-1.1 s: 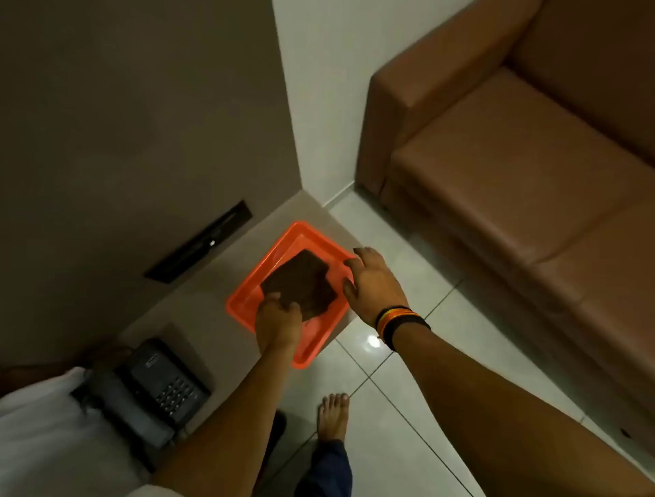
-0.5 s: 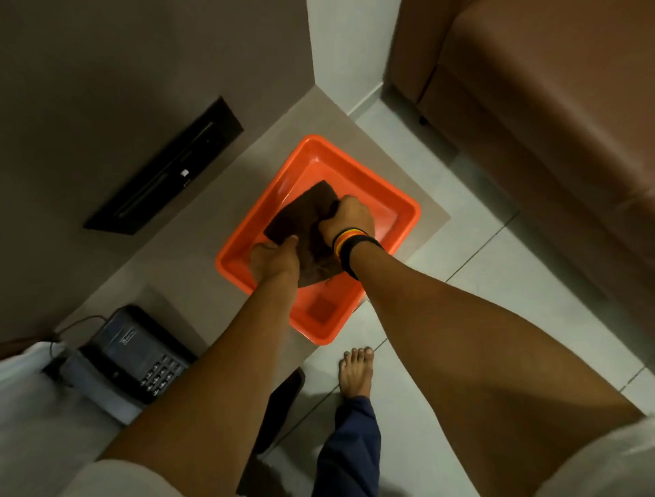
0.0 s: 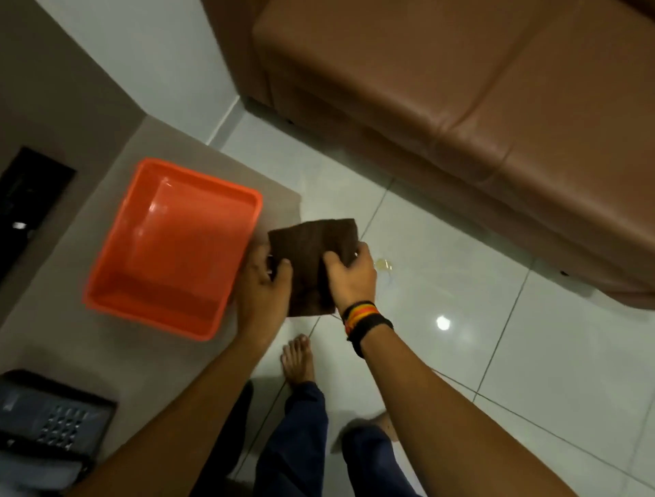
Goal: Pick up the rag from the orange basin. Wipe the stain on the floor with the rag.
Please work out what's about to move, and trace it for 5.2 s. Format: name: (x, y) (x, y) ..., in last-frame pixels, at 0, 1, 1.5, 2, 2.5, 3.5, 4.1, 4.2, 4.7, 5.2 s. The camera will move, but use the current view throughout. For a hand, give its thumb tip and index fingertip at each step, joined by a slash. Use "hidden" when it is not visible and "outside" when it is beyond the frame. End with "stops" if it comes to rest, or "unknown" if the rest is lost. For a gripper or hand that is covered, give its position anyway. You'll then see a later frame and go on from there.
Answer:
dark brown folded rag: (311, 264) (378, 327) (386, 309) (391, 301) (387, 287) (405, 264) (383, 265) (386, 288) (370, 284) (370, 269)
left hand: (285, 259)/(279, 246) (359, 271)/(330, 251) (354, 303)/(332, 253) (350, 305)/(333, 253) (351, 304)/(332, 252) stops
right hand: (329, 255)/(336, 250) (360, 318)/(377, 304) (369, 296)/(393, 291) (377, 287)/(400, 285) (372, 274)/(395, 271) (396, 251)/(414, 249) (367, 264)/(375, 247) (370, 293)/(371, 272) (353, 293)/(352, 271) (352, 270)/(358, 252)

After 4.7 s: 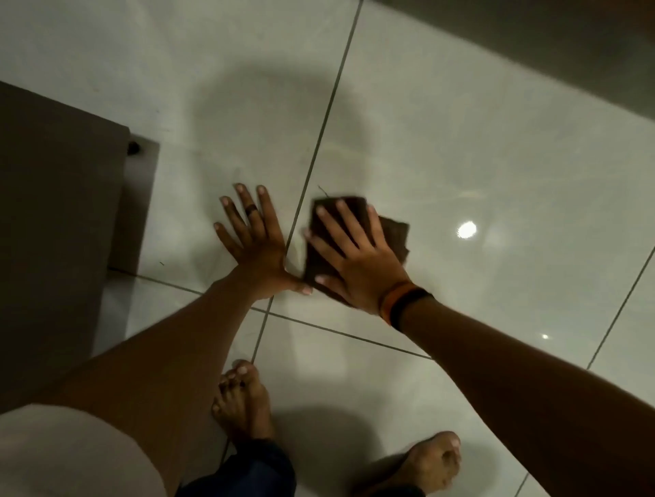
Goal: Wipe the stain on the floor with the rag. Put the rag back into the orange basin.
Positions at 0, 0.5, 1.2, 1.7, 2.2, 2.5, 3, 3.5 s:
dark brown folded rag: (354, 249) (348, 215) (382, 277) (383, 201) (401, 319) (389, 336) hidden hidden
left hand: (321, 289)/(258, 189) (321, 289)/(260, 189) (323, 296)/(261, 191) (318, 292)/(256, 189) (314, 295)/(266, 203) (388, 317)/(361, 311) unknown
right hand: (320, 271)/(312, 226) (310, 225)/(318, 180) (348, 277)/(365, 235) (345, 197)/(366, 155) (401, 307)/(451, 306) (382, 327)/(392, 328) unknown

